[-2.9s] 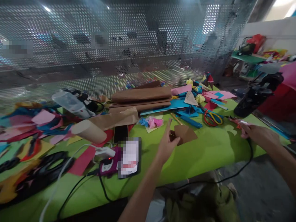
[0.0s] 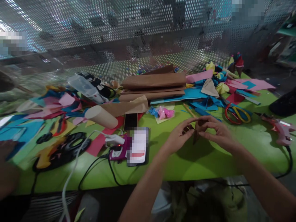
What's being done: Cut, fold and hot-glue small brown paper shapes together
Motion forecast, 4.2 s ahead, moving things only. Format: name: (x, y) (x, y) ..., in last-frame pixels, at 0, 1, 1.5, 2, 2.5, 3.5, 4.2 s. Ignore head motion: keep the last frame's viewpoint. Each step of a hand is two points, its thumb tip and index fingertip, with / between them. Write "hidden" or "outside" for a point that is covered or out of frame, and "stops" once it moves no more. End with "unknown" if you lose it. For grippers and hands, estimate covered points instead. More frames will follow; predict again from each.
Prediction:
small brown paper shape: (196, 131) (197, 130) (197, 128) (193, 124) (195, 122) (193, 124) (192, 125)
left hand: (195, 131)/(198, 120) (192, 129)/(190, 128) (192, 125)/(188, 126) (187, 122)/(185, 125) (189, 125)/(188, 127) stops
right hand: (199, 133)/(201, 134) (199, 133)/(194, 125) (205, 124)/(195, 115) (201, 126)/(193, 118) (200, 127)/(196, 119) stops

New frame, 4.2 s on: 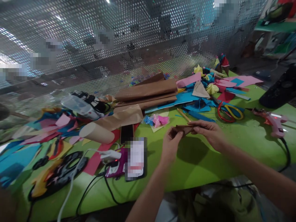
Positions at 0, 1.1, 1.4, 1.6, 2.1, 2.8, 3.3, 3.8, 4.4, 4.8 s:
left hand: (183, 131)/(181, 133) (180, 131)/(180, 131) (178, 130)/(180, 130) (175, 128)/(181, 129) (183, 131)/(184, 130) (181, 130)/(184, 128) (184, 132)/(187, 128) (184, 132)/(186, 128) (186, 132)/(188, 129) (186, 132)/(189, 130)
right hand: (194, 129)/(190, 124) (195, 129)/(189, 126) (195, 129)/(189, 125) (196, 128)/(189, 125) (195, 129)/(187, 126) (195, 124)/(195, 128) (195, 125)/(194, 127) (194, 125)/(194, 128) (191, 130)/(192, 129) (190, 131)/(191, 131)

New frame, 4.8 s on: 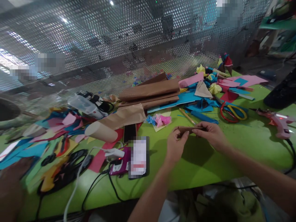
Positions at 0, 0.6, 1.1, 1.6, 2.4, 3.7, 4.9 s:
small brown paper shape: (186, 129) (184, 130) (187, 127) (187, 127) (190, 127) (191, 136) (186, 137)
left hand: (188, 132)/(192, 130) (189, 132)/(190, 131) (185, 131)/(186, 128) (179, 128)/(184, 127) (179, 128)/(184, 132) (188, 134)/(187, 130) (183, 132)/(183, 134)
right hand: (192, 130)/(193, 131) (192, 131)/(191, 132) (195, 128)/(196, 129) (195, 127)/(197, 129) (197, 125)/(197, 130) (195, 131)/(197, 137) (188, 128)/(189, 133)

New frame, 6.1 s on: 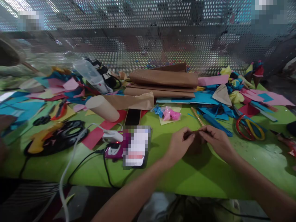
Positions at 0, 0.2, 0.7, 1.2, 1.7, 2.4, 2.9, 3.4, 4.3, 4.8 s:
left hand: (193, 135)/(192, 138) (194, 135)/(192, 139) (193, 135)/(192, 138) (194, 135)/(194, 138) (193, 133)/(195, 133) (193, 134)/(197, 134) (193, 133)/(195, 134) (193, 135)/(197, 135) stops

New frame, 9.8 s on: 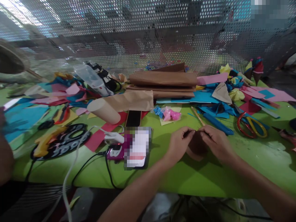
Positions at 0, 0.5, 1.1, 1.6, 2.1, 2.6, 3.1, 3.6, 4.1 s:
small brown paper shape: (197, 146) (195, 143) stops

